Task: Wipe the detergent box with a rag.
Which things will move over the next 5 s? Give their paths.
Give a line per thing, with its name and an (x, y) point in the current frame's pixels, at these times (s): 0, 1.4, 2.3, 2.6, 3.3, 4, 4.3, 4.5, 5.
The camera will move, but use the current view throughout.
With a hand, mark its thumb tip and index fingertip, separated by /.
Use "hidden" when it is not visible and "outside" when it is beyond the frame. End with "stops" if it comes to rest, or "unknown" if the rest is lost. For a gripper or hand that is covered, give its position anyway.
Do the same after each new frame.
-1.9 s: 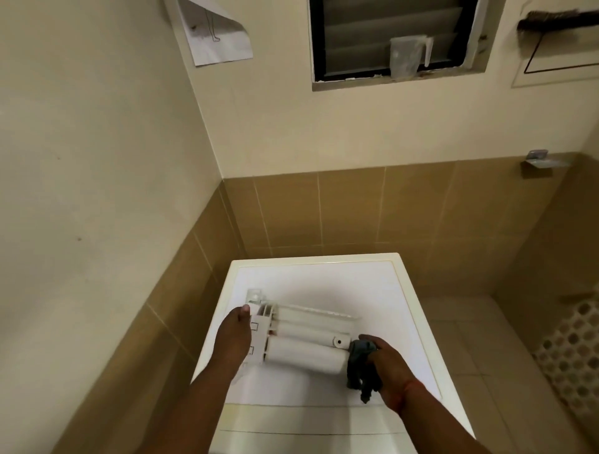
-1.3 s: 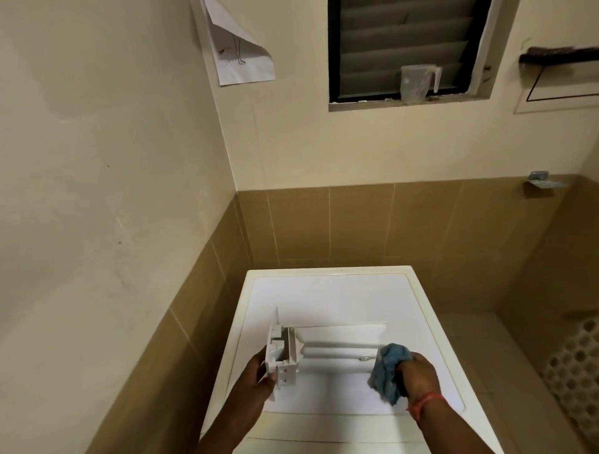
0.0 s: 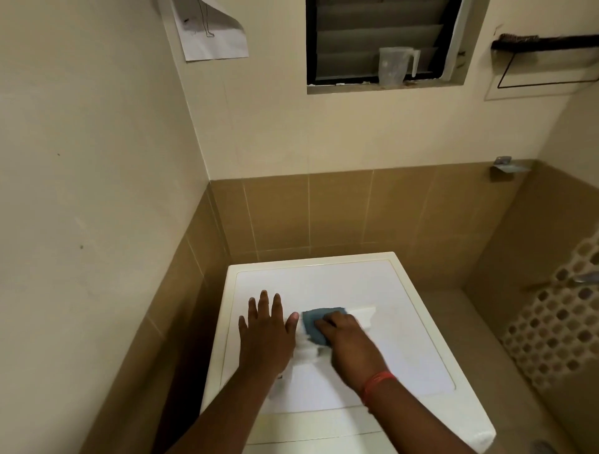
white plastic detergent drawer: (311, 348) (346, 331) (329, 326) (302, 337) (328, 331) (314, 338) (310, 333) (310, 330) (319, 321)
blue rag: (319, 323) (314, 317) (286, 322) (325, 331) (374, 318) (318, 321) (315, 318) (320, 316) (370, 316)
left hand: (295, 314)/(276, 292) (296, 310)/(277, 290) (269, 303)/(261, 285) (268, 304)/(268, 289) (277, 303)/(272, 294) (278, 304)/(266, 292) (281, 304)/(265, 291) (279, 305)/(263, 292) (275, 305)/(264, 291)
right hand: (337, 343)/(316, 319) (319, 342)/(293, 325) (277, 313)/(261, 306) (352, 348)/(329, 326) (392, 326)/(377, 312) (326, 329)/(312, 325) (328, 334)/(310, 319) (335, 322)/(317, 312) (385, 321)/(368, 306)

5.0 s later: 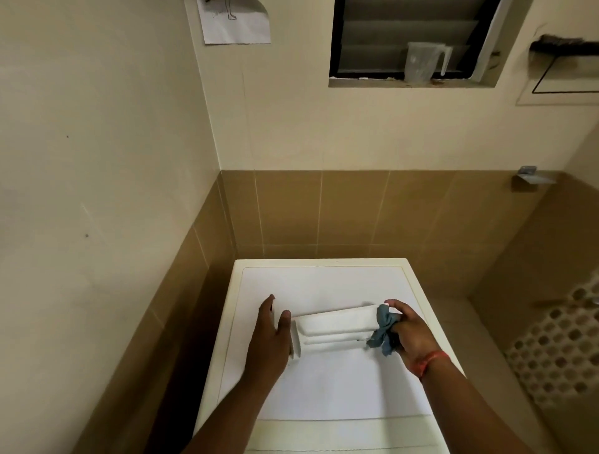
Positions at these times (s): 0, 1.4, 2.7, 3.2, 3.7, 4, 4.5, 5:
white plastic detergent drawer: (329, 330) (329, 334) (320, 341) (318, 336) (308, 338) (312, 337) (316, 342) (322, 339)
blue rag: (384, 330) (281, 326) (335, 354) (323, 362) (326, 352) (338, 367) (345, 365) (305, 359)
left hand: (285, 311)/(273, 294) (283, 324)/(292, 328) (273, 332)/(271, 318) (276, 332)/(271, 318) stops
right hand: (400, 337)/(383, 319) (283, 333)/(276, 328) (354, 379)/(338, 374) (327, 356)/(322, 358) (331, 351)/(315, 343) (347, 351)/(339, 350) (341, 344)/(362, 352) (321, 395)/(302, 377)

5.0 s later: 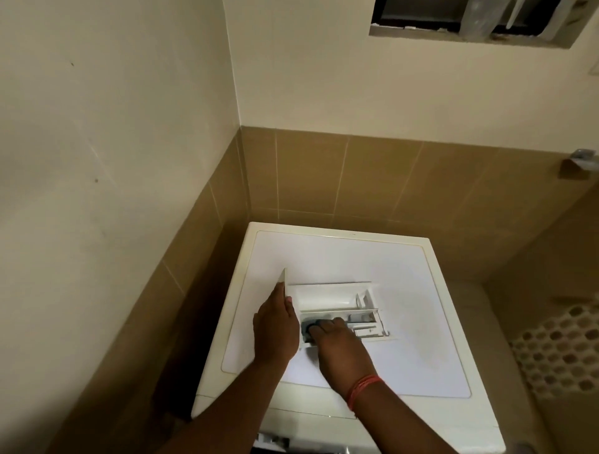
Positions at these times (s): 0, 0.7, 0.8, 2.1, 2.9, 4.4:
white plastic detergent drawer: (332, 312) (333, 314) (333, 313) (337, 310) (335, 312) (351, 343)
blue rag: (314, 330) (331, 332) (320, 335) (316, 324) (315, 326) (387, 319)
left hand: (289, 297)/(282, 284) (289, 298)/(283, 285) (289, 298)/(283, 285) (292, 298)/(286, 284) (290, 299)/(285, 284) (305, 314)/(303, 301)
right hand: (326, 366)/(308, 346) (346, 342)/(327, 329) (334, 347)/(317, 332) (341, 341)/(316, 321) (336, 339)/(310, 321) (400, 324)/(383, 316)

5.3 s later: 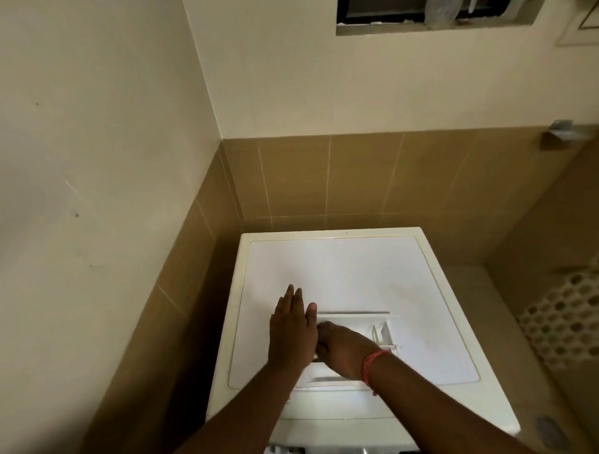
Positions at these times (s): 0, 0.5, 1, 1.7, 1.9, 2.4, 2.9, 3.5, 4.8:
white plastic detergent drawer: (328, 371) (323, 360) (333, 351) (328, 358) (341, 353) (327, 352) (325, 354) (347, 342) (323, 347)
blue rag: (318, 348) (323, 335) (328, 338) (317, 336) (343, 339) (324, 321) (319, 336) (378, 316) (315, 310)
left hand: (313, 303)/(299, 288) (308, 302)/(298, 285) (307, 303)/(293, 286) (312, 301)/(297, 285) (310, 301)/(296, 285) (303, 296)/(299, 285) (302, 297)/(299, 285) (308, 299)/(298, 284) (296, 291)/(294, 279)
right hand: (314, 343)/(303, 337) (332, 348)/(311, 340) (343, 345)/(332, 344) (332, 352)/(306, 343) (361, 342)/(337, 340) (335, 326)/(320, 319) (323, 336)/(316, 329) (381, 304)/(382, 306) (314, 321)/(313, 322)

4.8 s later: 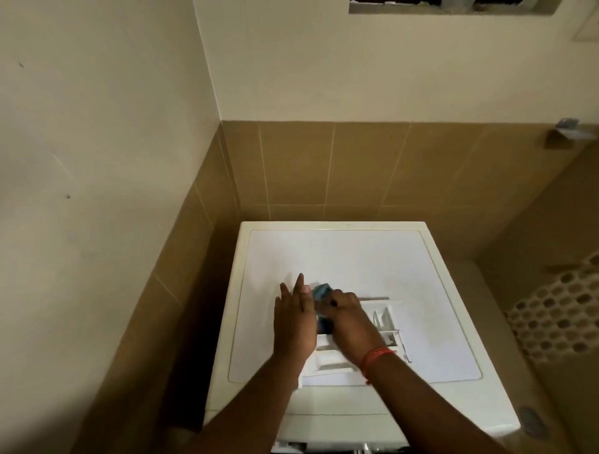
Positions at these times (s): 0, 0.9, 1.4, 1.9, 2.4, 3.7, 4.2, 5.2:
white plastic detergent drawer: (329, 344) (346, 336) (355, 334) (353, 335) (346, 333) (353, 335) (352, 336) (334, 318)
blue rag: (322, 305) (378, 310) (390, 323) (377, 292) (335, 297) (408, 312) (430, 333) (438, 335)
left hand: (304, 286)/(300, 272) (306, 287)/(299, 274) (311, 285)/(301, 272) (310, 283)/(303, 272) (306, 286)/(297, 273) (310, 287)/(301, 273) (308, 306)/(305, 275) (285, 302)/(254, 268)
right hand: (321, 316)/(319, 317) (383, 302)/(377, 304) (404, 324)/(391, 311) (387, 292)/(368, 280) (340, 298)/(329, 298) (392, 304)/(387, 300) (439, 324)/(431, 317) (358, 351)/(358, 334)

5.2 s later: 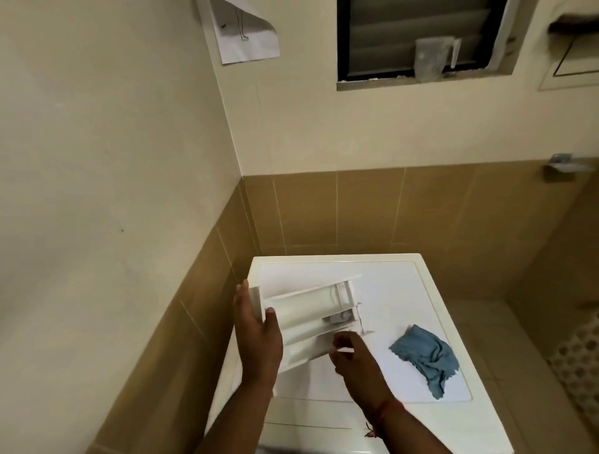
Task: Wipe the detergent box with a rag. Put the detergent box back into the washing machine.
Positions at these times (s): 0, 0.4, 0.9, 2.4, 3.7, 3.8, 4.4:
white plastic detergent drawer: (307, 323) (266, 315) (255, 353) outside outside outside outside
left hand: (267, 309)/(243, 280) (222, 327)/(196, 314) (225, 365)/(203, 366) outside outside outside outside
right hand: (332, 355)/(332, 340) (273, 357)/(293, 335) (250, 390)/(295, 354) outside outside outside outside

